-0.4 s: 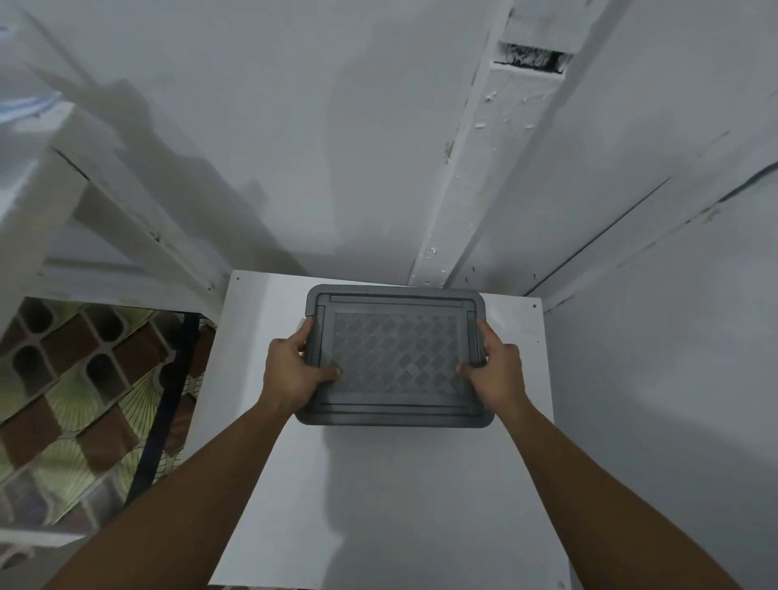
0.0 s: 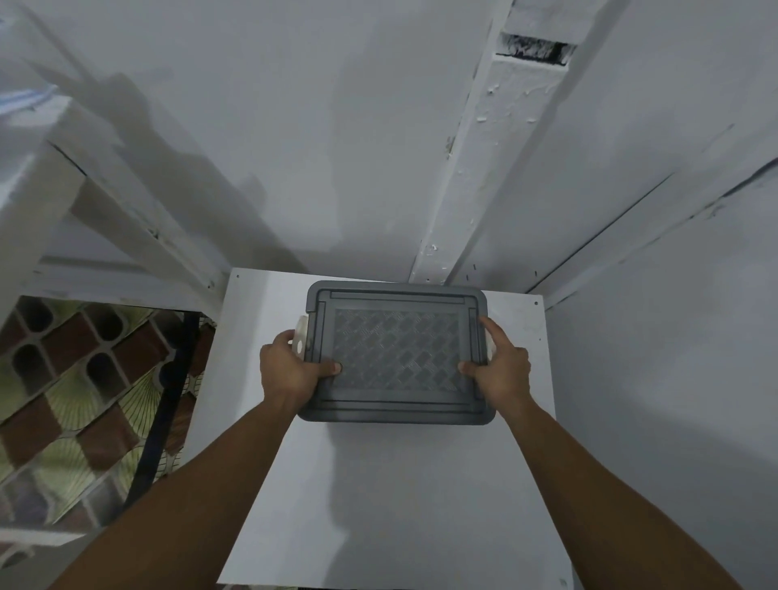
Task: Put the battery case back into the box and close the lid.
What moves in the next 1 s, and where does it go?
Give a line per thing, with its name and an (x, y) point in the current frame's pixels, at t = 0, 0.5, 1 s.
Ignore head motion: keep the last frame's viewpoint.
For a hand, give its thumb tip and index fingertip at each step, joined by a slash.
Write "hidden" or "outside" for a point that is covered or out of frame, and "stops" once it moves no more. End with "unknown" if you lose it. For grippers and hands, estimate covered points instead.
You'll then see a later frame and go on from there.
right hand: (457, 359)/(485, 316) (460, 368)/(488, 347) (463, 378)/(484, 346)

